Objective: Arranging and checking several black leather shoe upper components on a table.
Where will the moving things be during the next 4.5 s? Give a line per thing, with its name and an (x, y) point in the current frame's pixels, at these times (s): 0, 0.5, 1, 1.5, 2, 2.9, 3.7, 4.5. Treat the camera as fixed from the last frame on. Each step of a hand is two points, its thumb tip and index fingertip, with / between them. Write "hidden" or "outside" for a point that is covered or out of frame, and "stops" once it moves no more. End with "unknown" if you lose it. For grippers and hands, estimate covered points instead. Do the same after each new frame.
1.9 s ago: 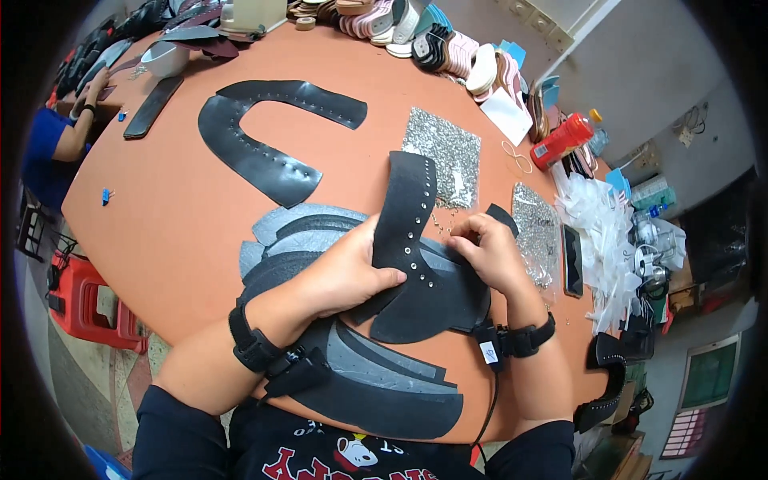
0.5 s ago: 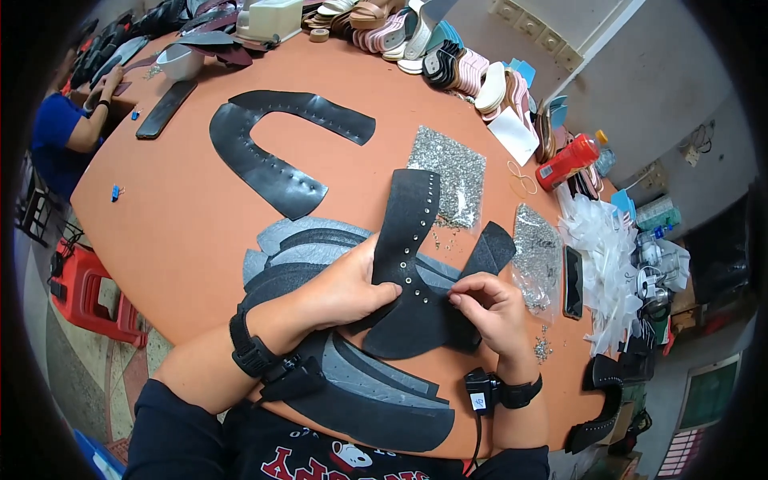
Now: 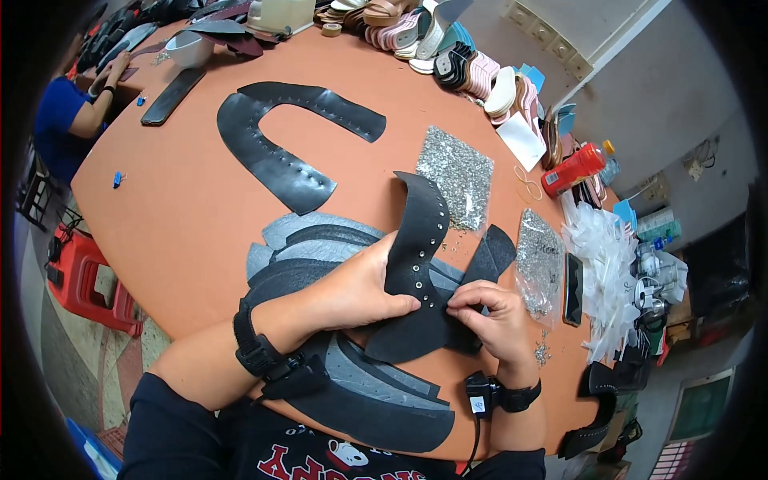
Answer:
black leather shoe upper with eyelets: (418, 322) (420, 326) (423, 329) (425, 320) (427, 319) (425, 324) (428, 329) (430, 331)
right hand: (455, 313)/(452, 308) (436, 321)/(445, 315) (436, 321)/(453, 304) (483, 271)/(487, 265) (475, 264)/(477, 259) (458, 315)/(458, 309) (448, 321)/(459, 313) (449, 319)/(462, 312)

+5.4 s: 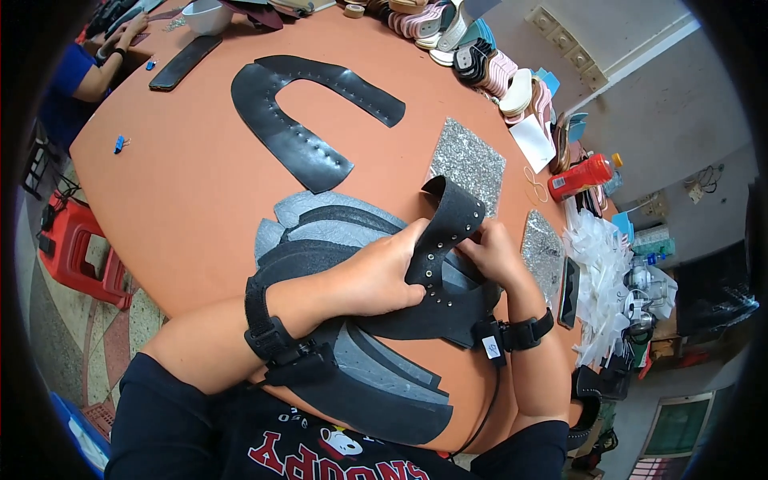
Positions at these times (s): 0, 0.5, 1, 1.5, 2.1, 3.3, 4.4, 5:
right hand: (456, 239)/(459, 240) (479, 295)/(482, 291) (465, 314)/(469, 312) (462, 312)/(464, 302) (464, 316)/(468, 311) (471, 234)/(475, 232) (480, 305)/(483, 299) (470, 306)/(474, 300)

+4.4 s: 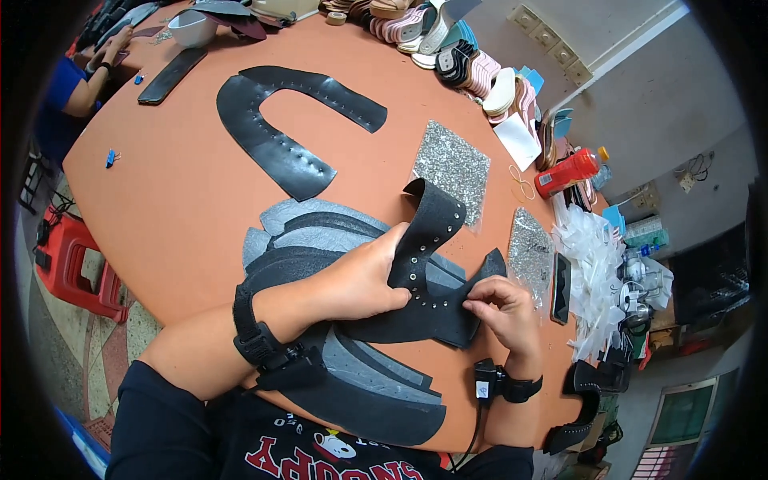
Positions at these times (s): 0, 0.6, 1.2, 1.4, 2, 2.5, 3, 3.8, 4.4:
right hand: (468, 305)/(472, 299) (459, 306)/(463, 300) (462, 302)/(467, 296) (462, 301)/(468, 296) (462, 235)/(463, 231) (471, 301)/(478, 297) (471, 298)/(476, 292) (459, 233)/(462, 231) (476, 259)/(475, 257)

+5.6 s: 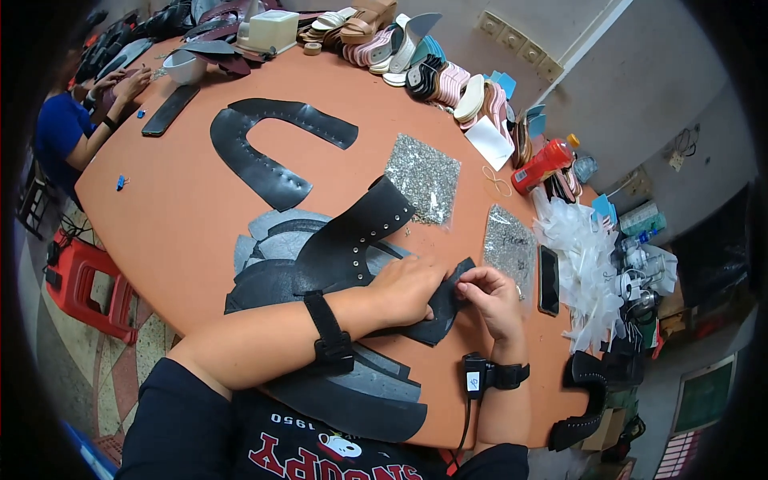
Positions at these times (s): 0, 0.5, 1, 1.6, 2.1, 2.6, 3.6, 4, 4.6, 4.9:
left hand: (428, 311)/(440, 276) (428, 308)/(435, 279) (430, 307)/(438, 284) (430, 306)/(437, 282) (430, 305)/(436, 281) (429, 306)/(436, 284) (435, 297)/(431, 286) stops
right hand: (462, 286)/(461, 278) (452, 298)/(451, 292) (440, 302)/(441, 293) (440, 299)/(444, 295) (439, 298)/(445, 294) (437, 295)/(449, 293) (416, 234)/(420, 230) (486, 238)/(489, 233) (457, 288)/(458, 284) (456, 288)/(457, 284)

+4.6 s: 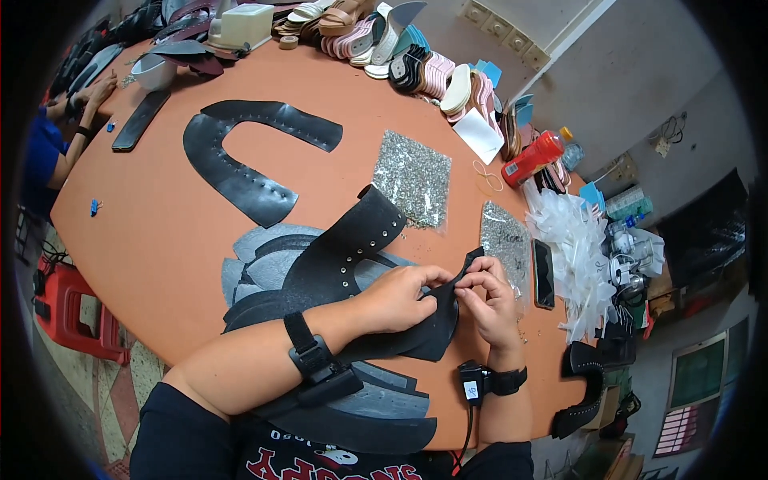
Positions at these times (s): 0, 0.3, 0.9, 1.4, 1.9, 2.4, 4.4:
left hand: (432, 301)/(448, 277) (432, 302)/(448, 278) (426, 306)/(441, 285) (429, 304)/(442, 288) (430, 303)/(439, 284) (434, 301)/(435, 282) (435, 311)/(447, 297)
right hand: (457, 293)/(458, 289) (456, 294)/(457, 289) (451, 292)/(464, 279) (405, 235)/(410, 233) (428, 231)/(432, 228) (472, 286)/(472, 280) (447, 303)/(460, 300)

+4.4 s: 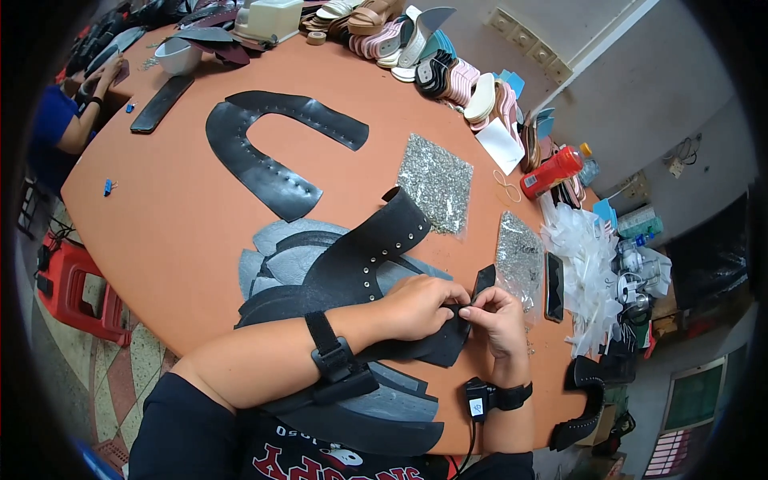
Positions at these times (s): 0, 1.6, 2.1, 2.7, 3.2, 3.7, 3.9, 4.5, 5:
left hand: (449, 316)/(461, 303) (452, 310)/(457, 294) (445, 314)/(456, 300) (447, 314)/(448, 303) (451, 311)/(447, 300) (444, 302)/(457, 291) (446, 305)/(467, 285) (444, 309)/(470, 294) (463, 319)/(465, 305)
right hand: (461, 309)/(474, 307) (464, 308)/(468, 305) (455, 307)/(470, 306) (435, 238)/(437, 233) (435, 233)/(438, 231) (496, 293)/(498, 289) (479, 310)/(482, 303) (472, 308)/(483, 299) (477, 318)/(501, 293)

